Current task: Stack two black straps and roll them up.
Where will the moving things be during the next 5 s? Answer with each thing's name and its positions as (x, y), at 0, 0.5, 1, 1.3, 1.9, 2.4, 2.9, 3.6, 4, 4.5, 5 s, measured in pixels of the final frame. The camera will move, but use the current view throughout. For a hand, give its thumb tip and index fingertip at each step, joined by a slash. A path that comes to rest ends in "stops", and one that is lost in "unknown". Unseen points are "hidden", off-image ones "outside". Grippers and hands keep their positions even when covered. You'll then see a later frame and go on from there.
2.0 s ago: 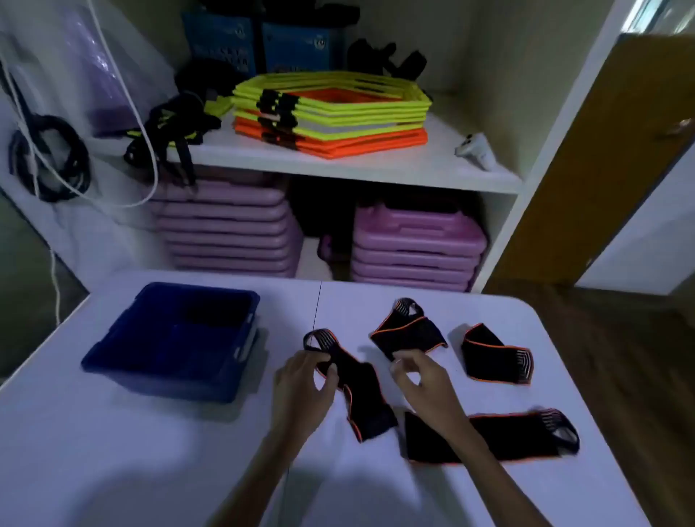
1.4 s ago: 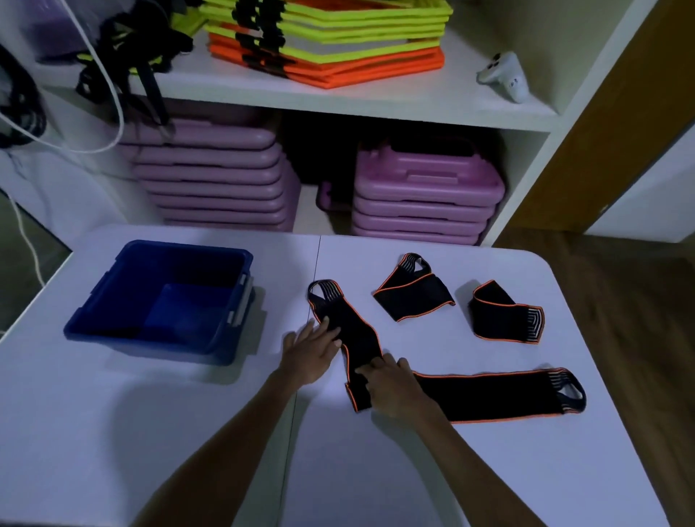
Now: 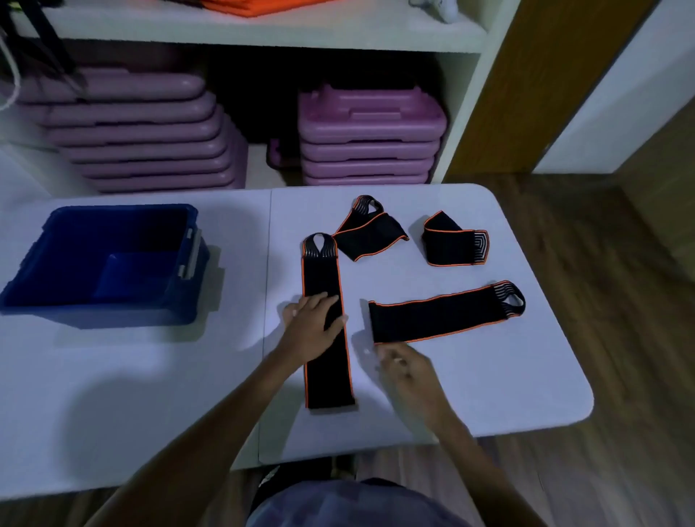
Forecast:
black strap with orange trim: (445, 314) (441, 315) (426, 297) (367, 265) (326, 332) (323, 325) (324, 321) (323, 322) (323, 319) (321, 315) (320, 312)
left hand: (345, 316)/(336, 294) (384, 316)/(376, 305) (370, 317)/(362, 314) (329, 335)/(324, 338) (315, 406)/(305, 411) (303, 391)/(305, 395) (304, 355)/(318, 342) (316, 417)/(319, 388) (312, 376)/(311, 376) (310, 391)/(310, 375) (305, 364)/(304, 349)
right hand: (381, 353)/(371, 355) (499, 311)/(507, 322) (491, 264)/(491, 259) (408, 194)/(410, 192) (331, 270)/(333, 269) (330, 251)/(333, 264) (342, 331)/(327, 328) (340, 423)/(340, 390) (347, 376)/(342, 376) (345, 386)/(338, 366) (343, 352)/(343, 353)

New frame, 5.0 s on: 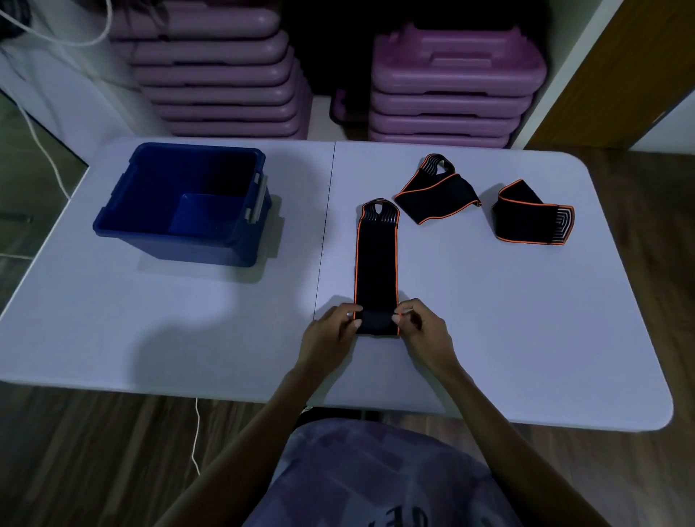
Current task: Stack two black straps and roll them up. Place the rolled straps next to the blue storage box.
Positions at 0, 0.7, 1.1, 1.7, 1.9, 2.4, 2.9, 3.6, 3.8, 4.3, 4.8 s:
black strap with orange trim: (377, 272) (381, 291) (378, 287) (381, 289) (380, 289) (379, 290) (380, 289) (316, 297) (231, 311) (159, 291) (152, 290)
black strap with orange trim: (377, 272) (380, 291) (378, 287) (380, 289) (380, 289) (379, 290) (380, 288) (316, 296) (232, 311) (160, 291) (152, 290)
left hand: (356, 320)/(357, 306) (356, 319)/(344, 337) (368, 342)/(356, 310) (368, 312)/(358, 305) (367, 317)/(362, 300) (363, 294)/(351, 291) (362, 294)/(355, 310) (294, 303)/(295, 294) (200, 321)/(199, 311) (118, 293)/(125, 287) (270, 286)/(276, 286)
right hand: (395, 315)/(395, 316) (395, 327)/(400, 346) (392, 310)/(407, 318) (397, 325)/(406, 330) (398, 320)/(413, 329) (389, 318)/(394, 292) (391, 295)/(401, 314) (327, 309)/(329, 307) (236, 325)/(247, 325) (150, 302)/(162, 301) (297, 284)/(288, 287)

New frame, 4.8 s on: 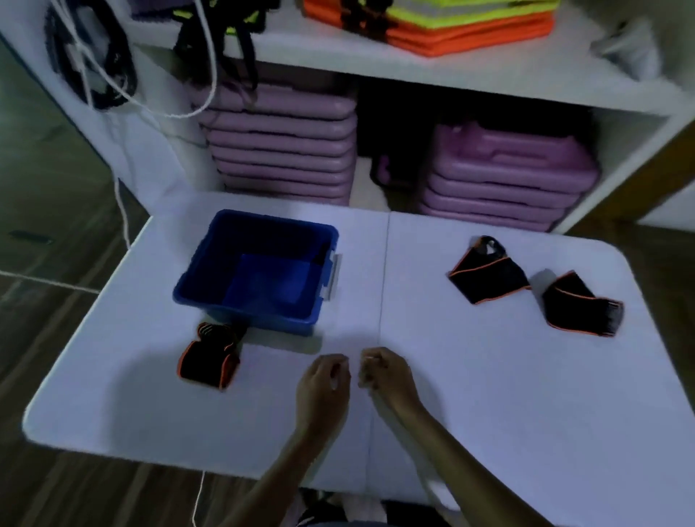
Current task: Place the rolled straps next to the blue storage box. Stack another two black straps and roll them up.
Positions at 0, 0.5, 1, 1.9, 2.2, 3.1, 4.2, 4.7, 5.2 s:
black strap with orange trim: (488, 274) (492, 271) (487, 272) (467, 325) (449, 346) (464, 328) (464, 328) (464, 328) hidden
black strap with orange trim: (580, 308) (580, 308) (580, 308) (580, 308) (580, 308) (586, 310) (585, 280) (554, 241) (445, 337)
left hand: (341, 367)/(346, 367) (488, 293)/(482, 273) (476, 285)/(477, 281) (441, 366)/(428, 375) (437, 393)/(429, 367) (592, 311)/(591, 283) (606, 272)/(610, 267) (560, 303)/(551, 289) (454, 402)/(439, 406)
right hand: (368, 367)/(358, 368) (506, 285)/(514, 277) (510, 274)/(517, 275) (477, 349)/(469, 339) (449, 375)/(447, 345) (591, 334)/(585, 341) (654, 257)/(643, 246) (637, 150)/(647, 147) (480, 263)/(476, 258)

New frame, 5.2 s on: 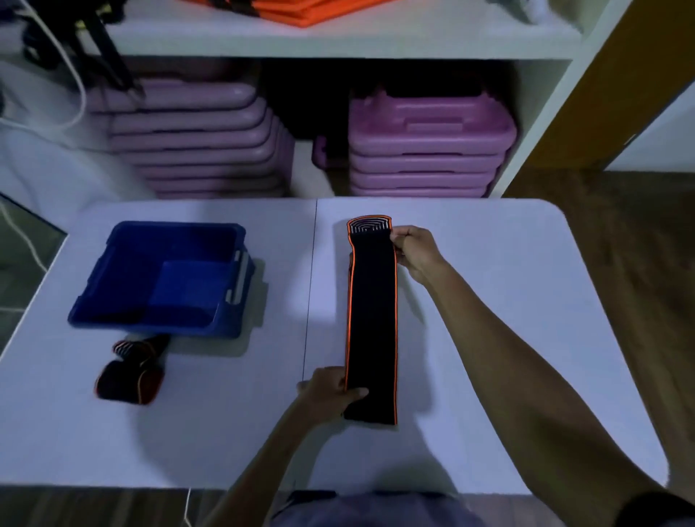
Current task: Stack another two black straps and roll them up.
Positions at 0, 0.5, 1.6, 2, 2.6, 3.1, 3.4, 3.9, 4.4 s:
black strap with orange trim: hidden hidden (368, 327) (368, 312) (367, 303) (368, 296) (368, 297) (367, 287) (366, 287)
black strap with orange trim: (372, 321) (367, 349) (368, 327) (368, 312) (367, 303) (368, 296) (367, 297) (367, 287) (366, 287)
left hand: (369, 388)/(360, 393) (355, 418)/(340, 407) (364, 356)/(355, 313) (364, 336)/(348, 305) (353, 385)/(358, 369) (348, 346)/(352, 342) (349, 381)/(350, 350) (353, 335)/(354, 319) (360, 332)/(352, 310)
right hand: (395, 241)/(388, 237) (394, 290)/(384, 288) (382, 291)/(384, 269) (378, 318)/(382, 289) (386, 388)/(382, 371) (388, 351)/(383, 349) (387, 376)/(388, 350) (386, 327)/(382, 336) (386, 329)/(380, 314)

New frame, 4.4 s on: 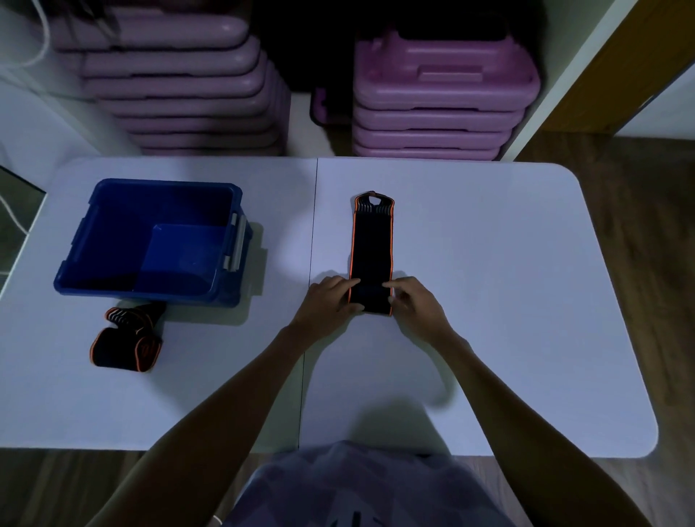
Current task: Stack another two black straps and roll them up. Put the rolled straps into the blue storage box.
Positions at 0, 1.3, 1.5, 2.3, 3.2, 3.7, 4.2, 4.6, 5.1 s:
black strap with orange trim: (371, 255) (370, 270) (370, 268) (371, 282) (364, 282) (231, 175) (148, 223) (123, 227) (131, 225)
black strap with orange trim: (371, 255) (370, 270) (370, 268) (371, 282) (364, 282) (231, 175) (148, 223) (123, 227) (131, 225)
left hand: (364, 302)/(355, 279) (365, 308)/(356, 280) (362, 296)/(355, 279) (365, 304)/(359, 277) (355, 286)/(350, 275) (219, 189)/(217, 175) (112, 270)/(77, 257) (117, 272)/(76, 251) (95, 277)/(73, 258)
right hand: (390, 299)/(384, 284) (386, 281)/(394, 288) (381, 315)/(383, 278) (382, 290)/(393, 285) (372, 290)/(377, 276) (255, 181)/(244, 140) (141, 233)/(145, 217) (113, 237)/(126, 225) (134, 238)/(135, 211)

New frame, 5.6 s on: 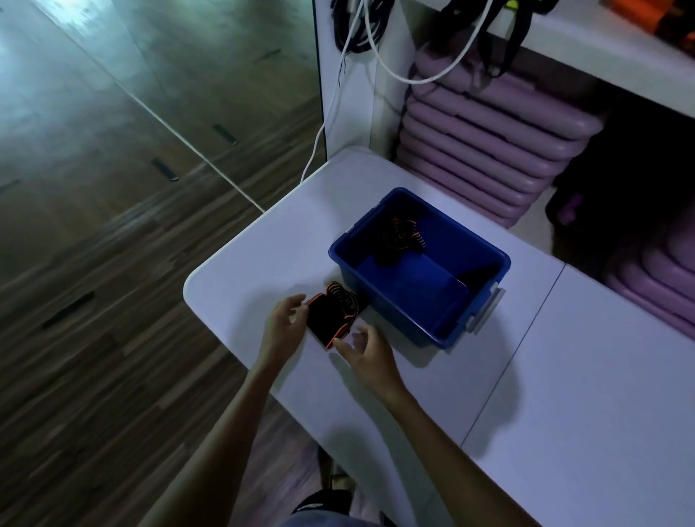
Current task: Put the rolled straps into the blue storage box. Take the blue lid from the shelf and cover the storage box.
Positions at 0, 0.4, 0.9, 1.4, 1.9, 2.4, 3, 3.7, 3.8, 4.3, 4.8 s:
black strap with orange trim: (330, 315) (326, 311) (399, 251) (365, 253) hidden hidden hidden hidden hidden hidden hidden
black strap with orange trim: (330, 315) (326, 311) (399, 251) (365, 253) hidden hidden hidden hidden hidden hidden hidden
blue lid with black handle: hidden hidden hidden hidden hidden hidden hidden hidden outside (434, 255) (422, 263)
left hand: (305, 308)/(306, 298) (307, 318)/(309, 311) (344, 254)/(337, 242) (348, 259)/(344, 244) (435, 194)/(437, 188) unknown
right hand: (334, 341)/(350, 329) (325, 334)/(336, 318) (388, 259)/(396, 244) (350, 263)/(362, 256) (490, 192)/(481, 185) unknown

